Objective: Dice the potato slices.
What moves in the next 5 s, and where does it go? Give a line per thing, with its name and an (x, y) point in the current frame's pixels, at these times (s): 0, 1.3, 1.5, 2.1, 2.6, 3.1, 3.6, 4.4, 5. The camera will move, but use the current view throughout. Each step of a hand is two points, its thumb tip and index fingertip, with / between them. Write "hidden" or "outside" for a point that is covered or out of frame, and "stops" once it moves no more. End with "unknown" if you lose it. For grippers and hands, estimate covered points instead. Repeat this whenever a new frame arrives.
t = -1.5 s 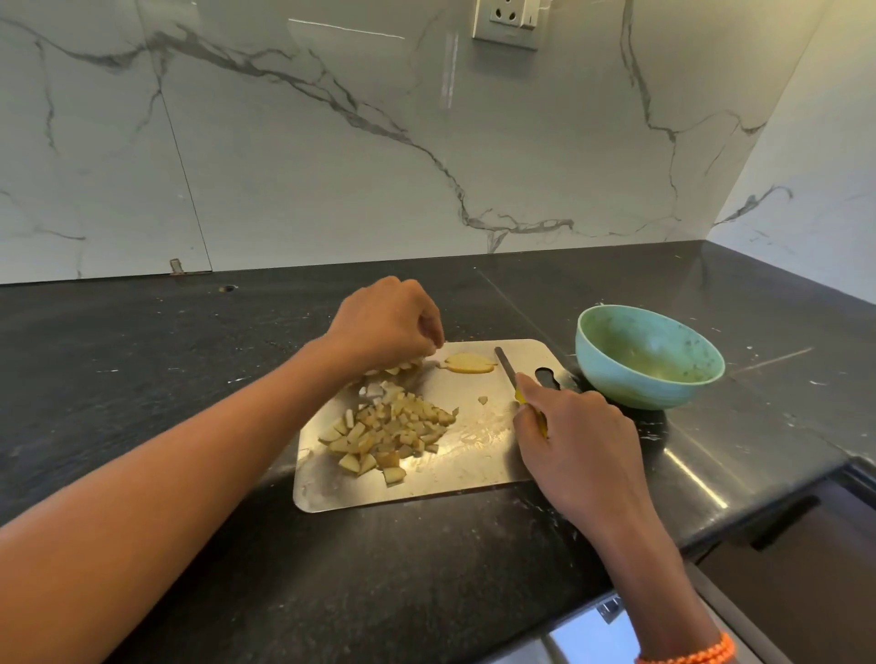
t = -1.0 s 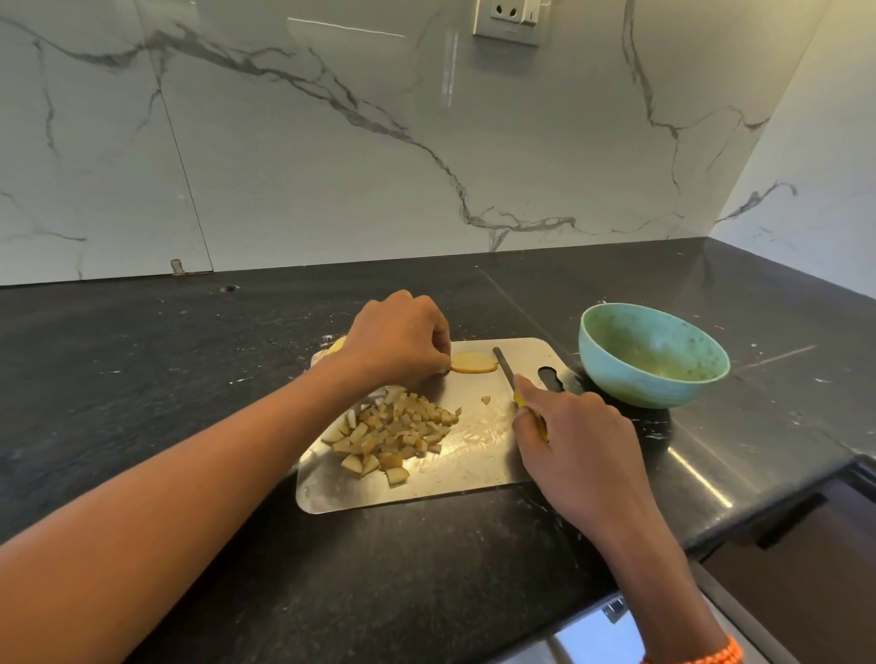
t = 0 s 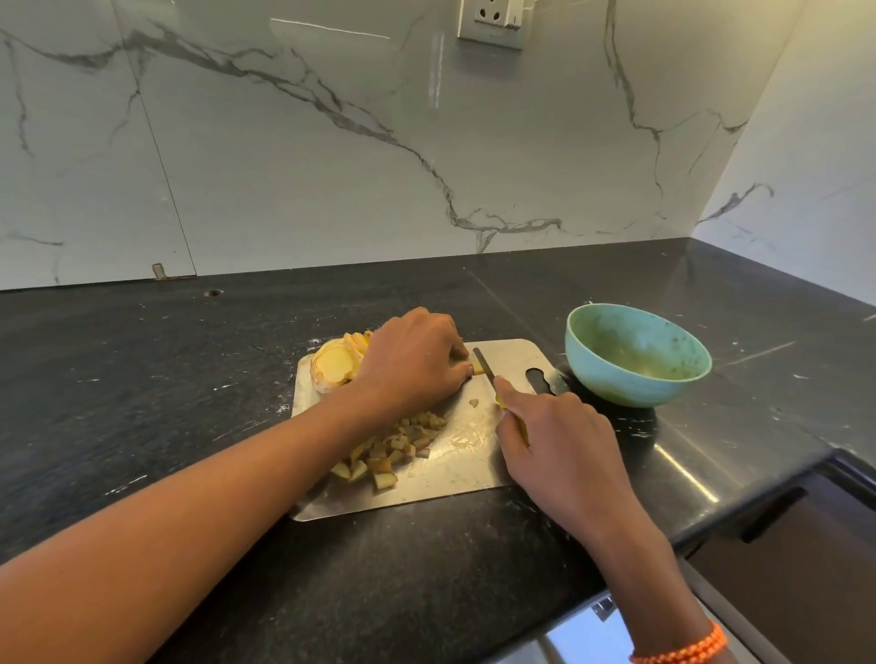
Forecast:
yellow-handled knife: (497, 389) (486, 382) (482, 384) (503, 420) (478, 381) (483, 393) (494, 386) (463, 377) (495, 390)
left hand: (478, 357)/(467, 345) (470, 352)/(453, 340) (468, 353)/(446, 355) (466, 348)/(450, 340) (465, 352)/(441, 349) (465, 349)/(443, 348) (440, 331)/(437, 327) (456, 348)/(441, 346) (444, 337)/(436, 335)
right hand: (506, 402)/(490, 361) (494, 392)/(481, 354) (489, 399)/(476, 361) (506, 436)/(492, 388) (485, 388)/(475, 350) (489, 411)/(476, 368) (495, 401)/(489, 353) (469, 391)/(460, 357) (497, 408)/(492, 359)

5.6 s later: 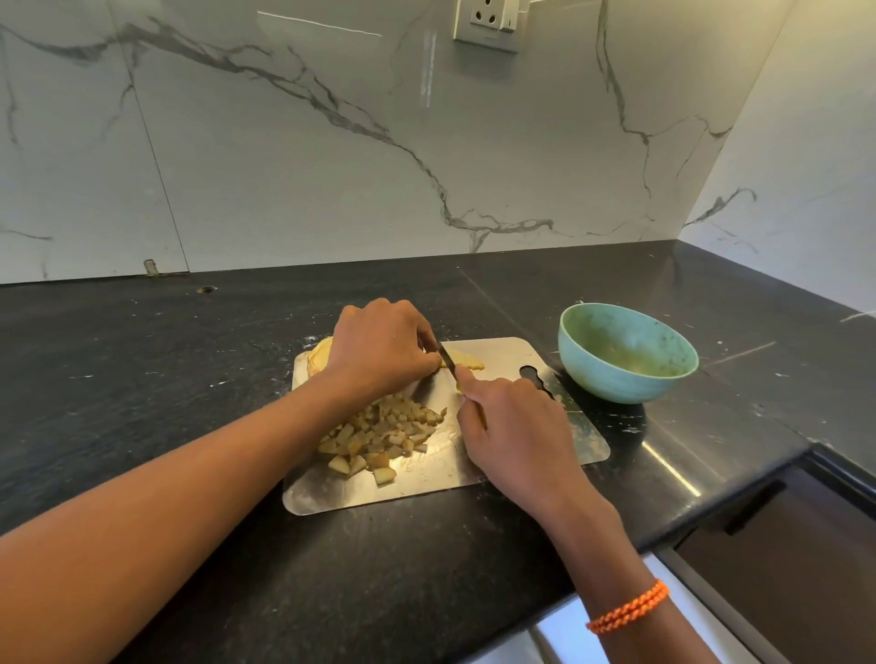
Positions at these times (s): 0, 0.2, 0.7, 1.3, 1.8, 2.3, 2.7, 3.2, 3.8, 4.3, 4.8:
yellow-handled knife: (456, 374) (458, 377) (483, 400) (451, 380) (467, 401) (517, 374) (526, 379) (474, 402) (488, 392) (495, 387) (497, 388)
potato slice: (460, 359) (460, 359) (460, 359) (460, 359) (460, 359) (460, 359) (472, 371) hidden hidden hidden hidden
left hand: (442, 345)/(433, 339) (444, 344)/(431, 338) (439, 341)/(430, 341) (427, 341)/(424, 341) (438, 346)/(426, 348) (435, 334)/(448, 328) (449, 351)/(472, 360) (400, 313)/(435, 330) (394, 336)/(408, 339) (404, 339)/(417, 322) (412, 338)/(420, 331)
right hand: (463, 387)/(452, 350) (466, 398)/(455, 357) (491, 419)/(482, 373) (457, 393)/(447, 353) (476, 424)/(462, 374) (529, 380)/(520, 353) (540, 379)/(530, 356) (501, 411)/(482, 382) (509, 401)/(495, 374) (515, 395)/(503, 370) (517, 394)/(503, 370)

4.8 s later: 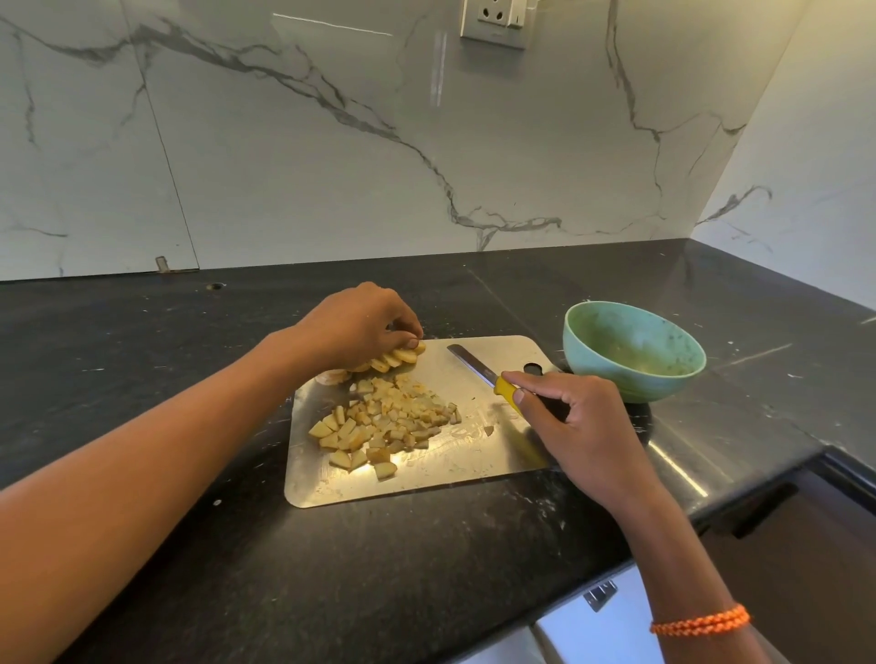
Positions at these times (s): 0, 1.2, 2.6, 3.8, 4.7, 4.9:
yellow-handled knife: (500, 385) (519, 377) (491, 373) (497, 373) (509, 423) (516, 426)
potato slice: (413, 346) (468, 380) (463, 364) stops
left hand: (416, 335)/(424, 328) (472, 355)/(469, 350) (475, 358)/(466, 339) (469, 355)/(452, 348) stops
right hand: (519, 392)/(505, 367) (537, 380)/(527, 357) (494, 378)/(490, 340) (496, 382)/(492, 347) (503, 432)/(498, 391) (509, 437)/(506, 395)

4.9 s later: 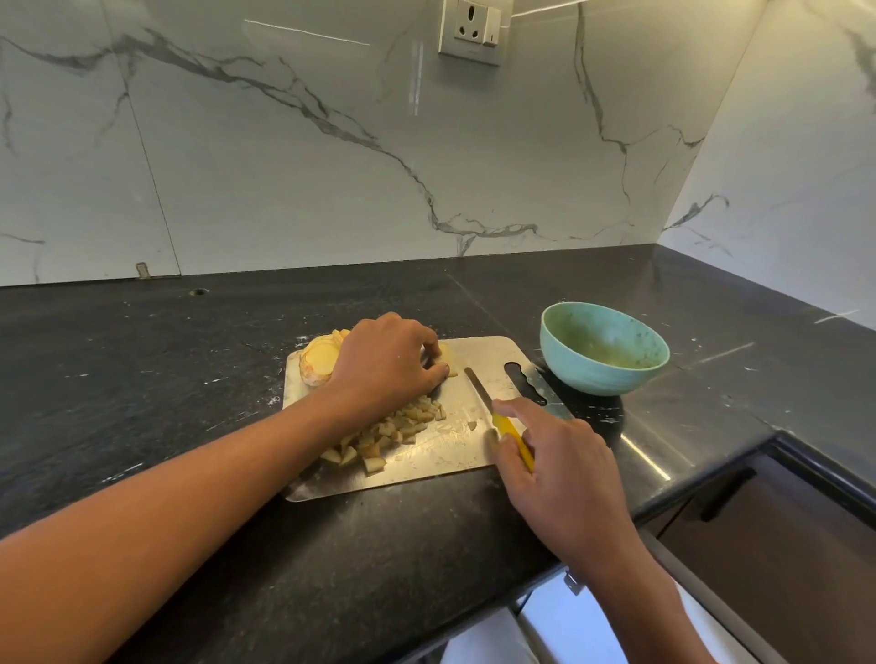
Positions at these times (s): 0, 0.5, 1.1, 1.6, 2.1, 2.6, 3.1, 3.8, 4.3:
yellow-handled knife: (498, 418) (467, 375) (476, 372) (498, 370) (497, 370) (465, 368) (460, 373) (494, 413) (464, 375)
left hand: (453, 356)/(436, 349) (453, 353)/(436, 348) (450, 352)/(432, 343) (454, 352)/(462, 345) (442, 341)/(439, 323) (452, 355)/(439, 332) (453, 354)/(440, 332) (455, 356)/(438, 334) (452, 356)/(433, 338)
right hand: (492, 427)/(488, 389) (465, 376)/(458, 351) (477, 380)/(470, 348) (502, 374)/(498, 345) (502, 374)/(497, 344) (471, 370)/(464, 334) (463, 373)/(454, 342) (495, 424)/(484, 385) (466, 376)/(456, 347)

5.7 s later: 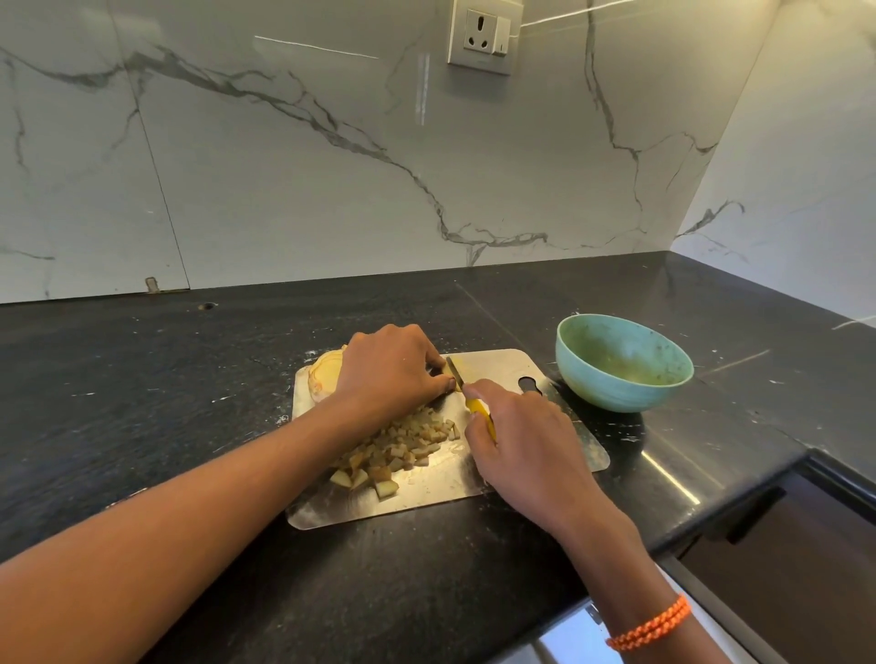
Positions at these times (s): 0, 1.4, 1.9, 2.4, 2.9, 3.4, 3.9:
yellow-handled knife: (469, 398) (472, 389) (457, 383) (477, 408) (498, 434) (520, 442) (517, 378)
left hand: (457, 366)/(441, 352) (449, 365)/(439, 350) (455, 360)/(444, 353) (456, 359)/(444, 355) (455, 363)/(450, 352) (457, 366)/(455, 364) (461, 360)/(466, 356)
right hand: (472, 403)/(459, 373) (478, 390)/(468, 357) (465, 401)/(454, 366) (485, 427)/(470, 385) (505, 467)/(493, 422) (535, 462)/(514, 420) (524, 389)/(512, 354)

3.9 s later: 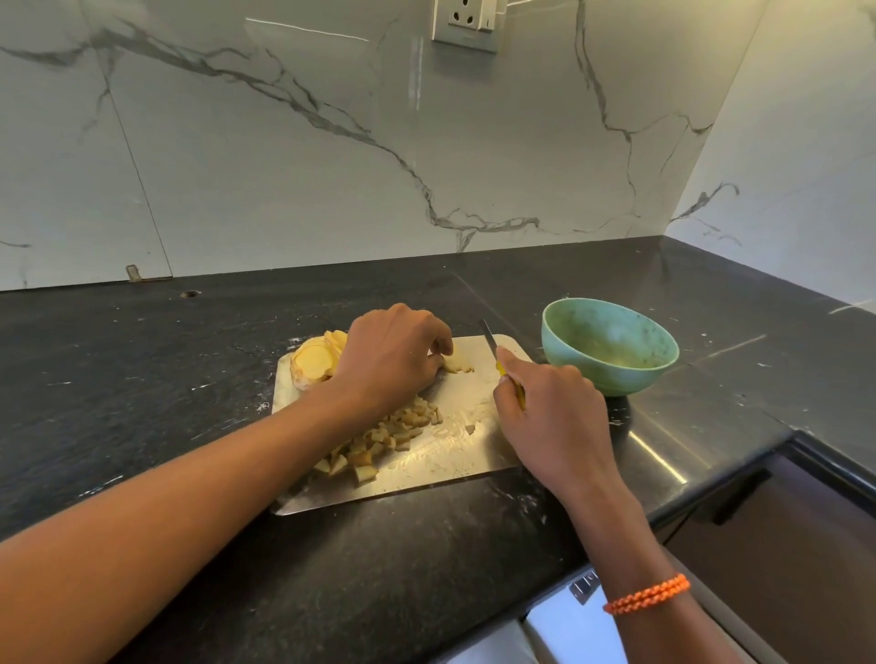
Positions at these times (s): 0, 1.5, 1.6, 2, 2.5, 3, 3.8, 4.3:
yellow-handled knife: (500, 363) (494, 378) (493, 378) (486, 377) (488, 378) (481, 375) (498, 403) (475, 370)
left hand: (445, 345)/(451, 342) (463, 351)/(435, 364) (467, 352)/(437, 363) (479, 363)/(453, 366) (459, 350)/(441, 346) (460, 347)/(442, 346) (462, 338)/(445, 338) (457, 346)/(444, 342)
right hand: (506, 373)/(495, 339) (503, 383)/(489, 350) (500, 383)/(488, 351) (492, 388)/(477, 355) (493, 385)/(481, 351) (490, 389)/(475, 354) (507, 424)/(493, 381) (482, 380)/(472, 347)

